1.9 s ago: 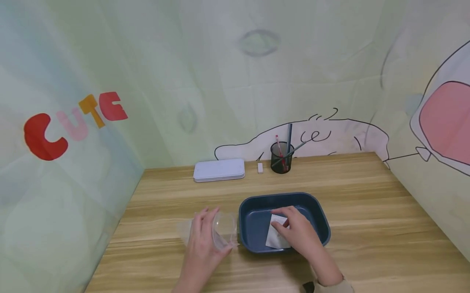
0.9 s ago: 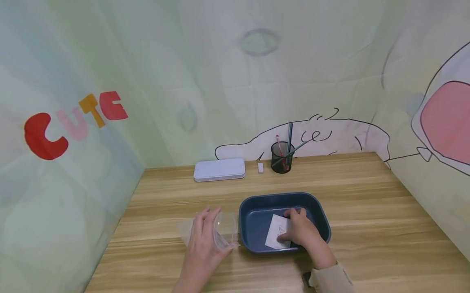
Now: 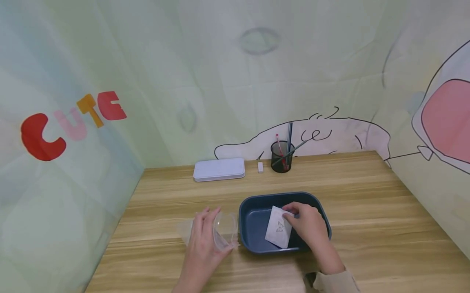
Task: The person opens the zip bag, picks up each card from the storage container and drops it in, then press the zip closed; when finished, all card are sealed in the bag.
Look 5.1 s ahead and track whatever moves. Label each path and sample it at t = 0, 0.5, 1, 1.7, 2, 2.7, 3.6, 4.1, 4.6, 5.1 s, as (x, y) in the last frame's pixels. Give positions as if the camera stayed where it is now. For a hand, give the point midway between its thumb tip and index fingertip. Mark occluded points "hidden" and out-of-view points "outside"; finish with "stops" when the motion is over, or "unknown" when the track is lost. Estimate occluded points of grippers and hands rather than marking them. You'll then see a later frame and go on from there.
white card with butterfly print: (279, 227) (281, 218) (271, 212) (259, 212) (255, 214) (246, 223) (240, 227) (233, 234) (230, 237) hidden
left hand: (219, 224) (219, 224) (219, 223) (220, 224) (221, 224) (219, 224) (223, 224) (225, 227) stops
right hand: (274, 211) (276, 204) (274, 202) (269, 206) (267, 209) (257, 218) (249, 223) (237, 231) (229, 236) (223, 239)

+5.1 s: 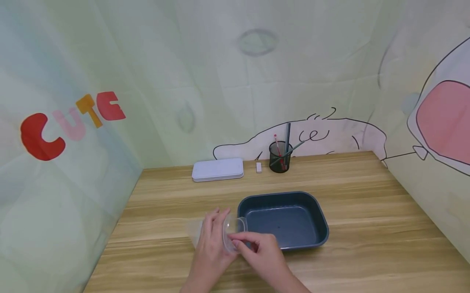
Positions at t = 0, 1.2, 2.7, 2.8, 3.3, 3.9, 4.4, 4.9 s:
clear plastic zip bag: (220, 233) (222, 229) (256, 234) (258, 237) (258, 237) (256, 233) (252, 230) (246, 230)
left hand: (227, 226) (226, 222) (243, 220) (244, 219) (244, 217) (239, 213) (231, 212) (217, 211)
right hand: (222, 238) (223, 229) (248, 219) (249, 218) (249, 214) (243, 211) (244, 209) (254, 207)

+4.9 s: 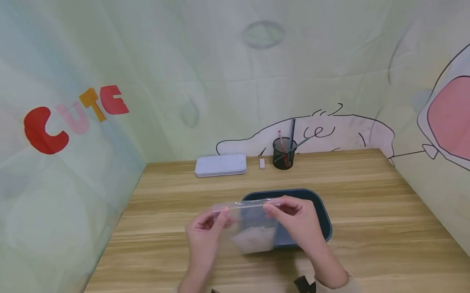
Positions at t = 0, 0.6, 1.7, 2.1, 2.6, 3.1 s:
clear plastic zip bag: (248, 228) (239, 230) (220, 235) (208, 228) stops
left hand: (219, 208) (203, 216) (185, 206) (169, 197) (180, 197) (186, 202)
right hand: (256, 205) (255, 209) (232, 222) (220, 248) (220, 240) (218, 244)

